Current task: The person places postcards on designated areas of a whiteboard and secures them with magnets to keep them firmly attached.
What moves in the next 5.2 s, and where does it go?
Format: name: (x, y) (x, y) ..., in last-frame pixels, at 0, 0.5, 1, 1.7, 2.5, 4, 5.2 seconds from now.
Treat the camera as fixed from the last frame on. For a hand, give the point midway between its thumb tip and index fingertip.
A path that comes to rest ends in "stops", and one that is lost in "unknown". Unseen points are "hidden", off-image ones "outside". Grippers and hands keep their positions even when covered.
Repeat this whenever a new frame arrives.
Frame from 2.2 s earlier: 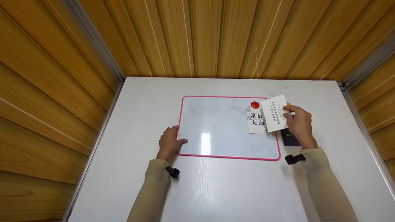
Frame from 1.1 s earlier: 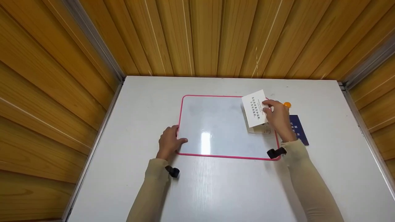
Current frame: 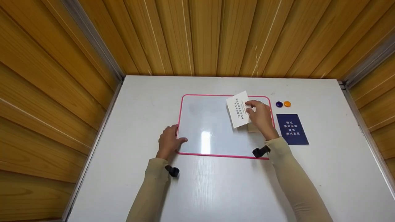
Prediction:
white postcard with small vertical text: (239, 109) (233, 111) (229, 113) (228, 114) stops
right hand: (250, 108) (243, 110) (239, 112) (237, 113) (235, 119) stops

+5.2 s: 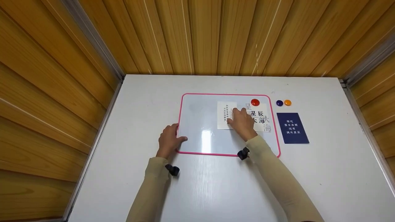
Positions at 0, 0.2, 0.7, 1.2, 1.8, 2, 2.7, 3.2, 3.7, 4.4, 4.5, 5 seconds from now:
right hand: (234, 118) (235, 118) (235, 113) (234, 105) (233, 102) (235, 101) unknown

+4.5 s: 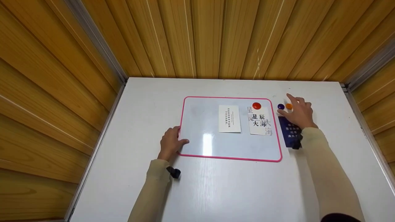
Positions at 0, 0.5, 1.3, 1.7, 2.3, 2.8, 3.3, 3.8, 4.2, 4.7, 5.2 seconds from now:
orange round magnet: (289, 106) (289, 106) (289, 107) (290, 107) (290, 108) (290, 108) (291, 107) (291, 106) (290, 104) (284, 101) (278, 99)
right hand: (286, 104) (292, 106) (293, 109) (294, 109) (294, 109) (294, 109) (295, 109) (295, 108) (292, 106) (288, 104) (281, 102)

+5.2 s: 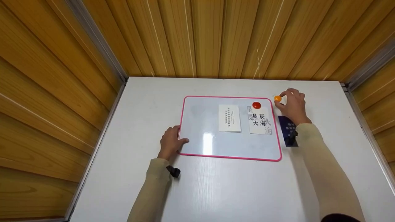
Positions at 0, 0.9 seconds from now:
orange round magnet: (278, 99) (267, 97)
right hand: (281, 102) (271, 100)

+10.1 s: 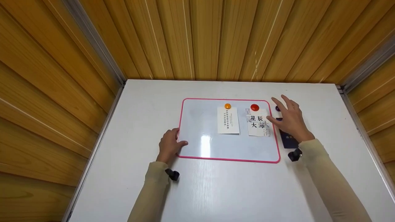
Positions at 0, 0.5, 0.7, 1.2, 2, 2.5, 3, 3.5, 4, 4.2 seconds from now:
right hand: (273, 110) (282, 114) (284, 115) (287, 118) (292, 123) (293, 127) stops

